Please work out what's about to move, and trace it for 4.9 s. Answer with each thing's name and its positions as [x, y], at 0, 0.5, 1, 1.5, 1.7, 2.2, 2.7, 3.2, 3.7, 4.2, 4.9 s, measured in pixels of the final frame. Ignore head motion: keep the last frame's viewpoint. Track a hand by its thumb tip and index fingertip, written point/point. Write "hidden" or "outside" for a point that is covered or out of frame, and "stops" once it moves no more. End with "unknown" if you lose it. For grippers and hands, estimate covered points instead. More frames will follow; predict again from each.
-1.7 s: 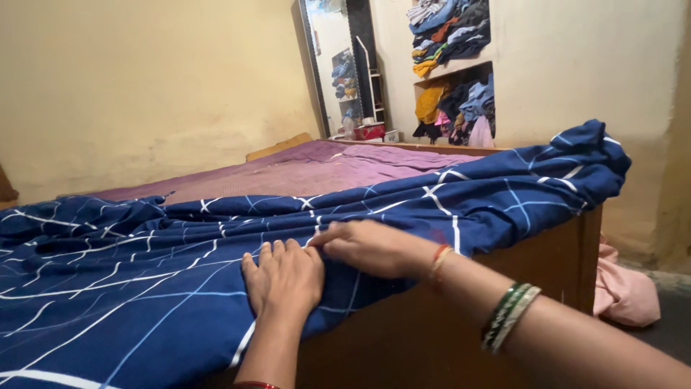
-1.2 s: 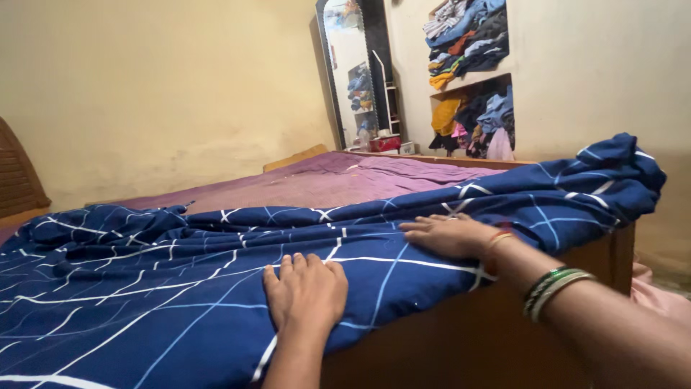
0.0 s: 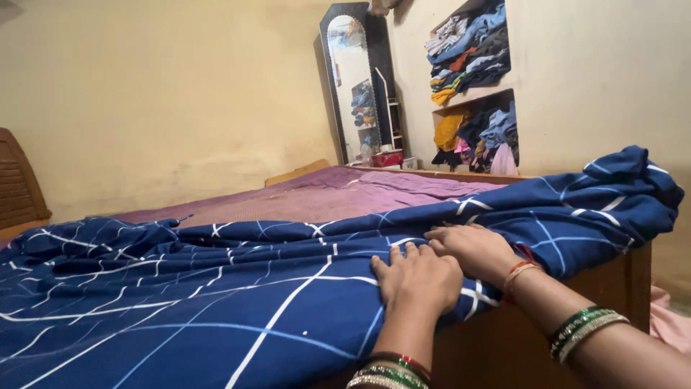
navy blue checked bedsheet: [243, 276] [245, 269] [251, 262] [251, 259] [253, 258] [251, 262] stops
left hand: [440, 259]/[422, 244] [448, 254]/[430, 242] [477, 255]/[452, 235] [529, 253]/[479, 228] [530, 251]/[479, 228] [529, 253]/[479, 229] [530, 251]/[479, 227] [526, 254]/[477, 230] [527, 252]/[477, 226] [532, 253]/[477, 223] [527, 235]/[469, 208]
right hand: [436, 250]/[430, 243] [496, 228]/[500, 212] [500, 224]/[510, 206] [508, 217]/[512, 210] [551, 191]/[548, 182] [584, 181]/[587, 160] [579, 198]/[579, 180] [567, 193]/[552, 173] [589, 161]/[588, 163] [528, 200]/[539, 163] [552, 171]/[547, 162]

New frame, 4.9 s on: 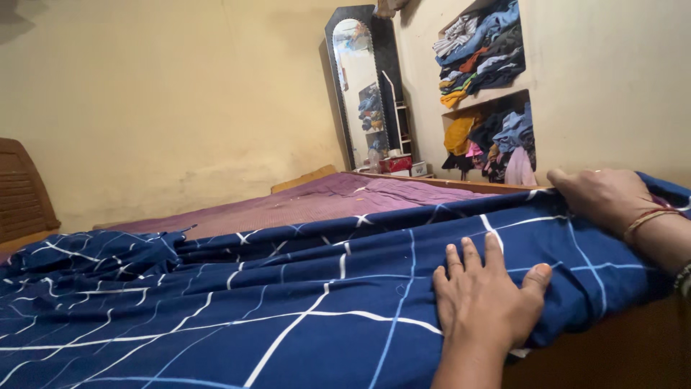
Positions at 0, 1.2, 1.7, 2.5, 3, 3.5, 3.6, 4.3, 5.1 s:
navy blue checked bedsheet: [248, 283] [264, 288] [258, 285] [244, 305] [239, 301] [229, 283] stops
left hand: [545, 265]/[482, 232] [548, 254]/[484, 224] [536, 257]/[488, 250] [471, 280]/[450, 268] [328, 307]/[303, 292] [267, 303]/[244, 290] [259, 305]/[236, 291] [146, 227]/[119, 200] outside
right hand: [570, 192]/[564, 183] [565, 206]/[549, 190] [567, 217]/[546, 199] [474, 267]/[472, 239] [376, 302]/[385, 292] [296, 302]/[313, 278] [293, 297]/[310, 272] [219, 211]/[250, 185] [15, 205]/[76, 181]

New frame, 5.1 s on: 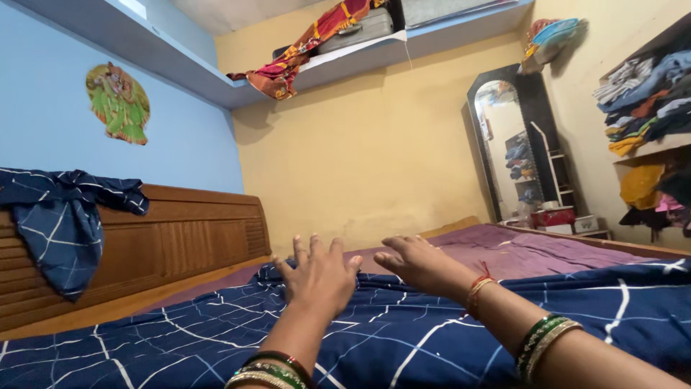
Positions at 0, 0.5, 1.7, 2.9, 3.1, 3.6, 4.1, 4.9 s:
left hand: [357, 256]/[335, 240] [318, 258]/[301, 245] [337, 268]/[327, 254] [331, 242]/[320, 222] [323, 217]/[312, 199] [310, 139]/[295, 124] [283, 64]/[264, 47] [255, 37]/[235, 27]
right hand: [379, 258]/[388, 243] [354, 260]/[363, 245] [352, 290]/[354, 264] [350, 249]/[354, 224] [346, 229]/[350, 204] [332, 142]/[339, 122] [296, 80]/[307, 63] [272, 67]/[286, 55]

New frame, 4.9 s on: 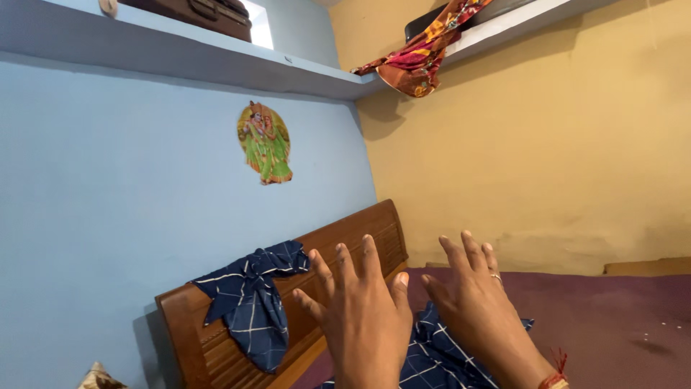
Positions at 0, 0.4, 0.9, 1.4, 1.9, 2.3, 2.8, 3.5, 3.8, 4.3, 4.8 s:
left hand: [403, 276]/[361, 236] [359, 272]/[321, 236] [322, 267]/[289, 238] [312, 268]/[282, 243] [303, 270]/[277, 249] [298, 273]/[278, 250] [306, 279]/[291, 258] [332, 323]/[318, 303] [336, 337]/[328, 319] [352, 379]/[349, 362] outside
right hand: [426, 283]/[445, 235] [386, 277]/[405, 233] [348, 266]/[366, 230] [333, 267]/[351, 232] [325, 275]/[340, 245] [319, 276]/[335, 248] [327, 278]/[339, 259] [346, 318]/[351, 302] [355, 336]/[359, 321] [369, 372]/[370, 359] outside

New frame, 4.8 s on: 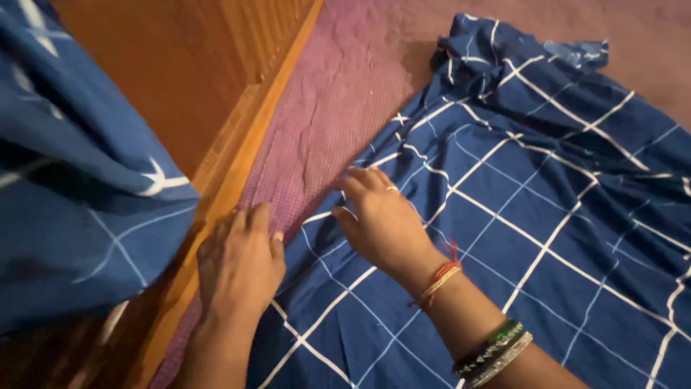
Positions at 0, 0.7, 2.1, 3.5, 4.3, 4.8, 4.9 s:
navy blue checked bedsheet: [518, 238] [484, 243] [473, 253] [429, 283] [397, 291] [382, 294] [381, 294]
left hand: [279, 234]/[263, 207] [288, 271]/[269, 256] [305, 260]/[294, 252] [235, 261]/[210, 259] [238, 275]/[222, 267] [239, 304]/[230, 280] [238, 308]/[227, 286]
right hand: [336, 212]/[336, 185] [332, 249]/[329, 227] [342, 274]/[333, 251] [305, 235]/[301, 220] [345, 206]/[341, 199] [314, 168]/[319, 168] [310, 172]/[316, 171]

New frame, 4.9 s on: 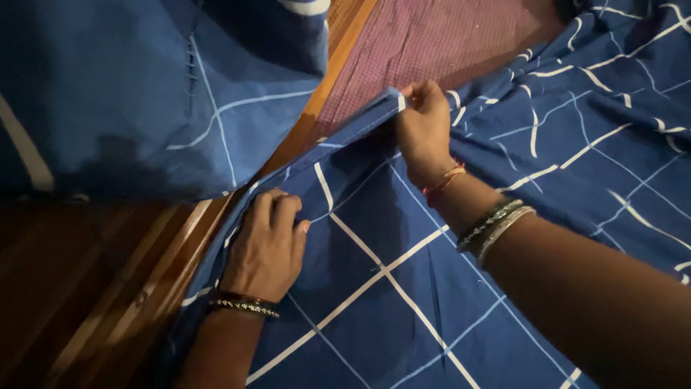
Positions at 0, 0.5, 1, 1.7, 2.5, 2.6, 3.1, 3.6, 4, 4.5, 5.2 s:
navy blue checked bedsheet: [464, 232] [453, 238] [447, 245] [444, 247] [441, 237] [437, 236] [433, 232] [440, 235] [444, 236] stops
left hand: [306, 225]/[297, 201] [308, 236]/[279, 190] [306, 232]/[274, 206] [299, 230]/[276, 221] [281, 209]/[277, 212] [285, 216]/[278, 213] [290, 209]/[269, 193] [279, 193]/[263, 185] [279, 191]/[259, 179] [290, 183]/[275, 181] [313, 223]/[274, 199]
right hand: [393, 94]/[400, 94] [382, 122]/[372, 128] [370, 137]/[365, 150] [343, 196]/[318, 180] [338, 201]/[313, 180] [337, 201]/[312, 179] [339, 202]/[312, 179] [346, 201]/[311, 182] [349, 198]/[315, 168] [321, 176]/[296, 137] [303, 173]/[301, 167]

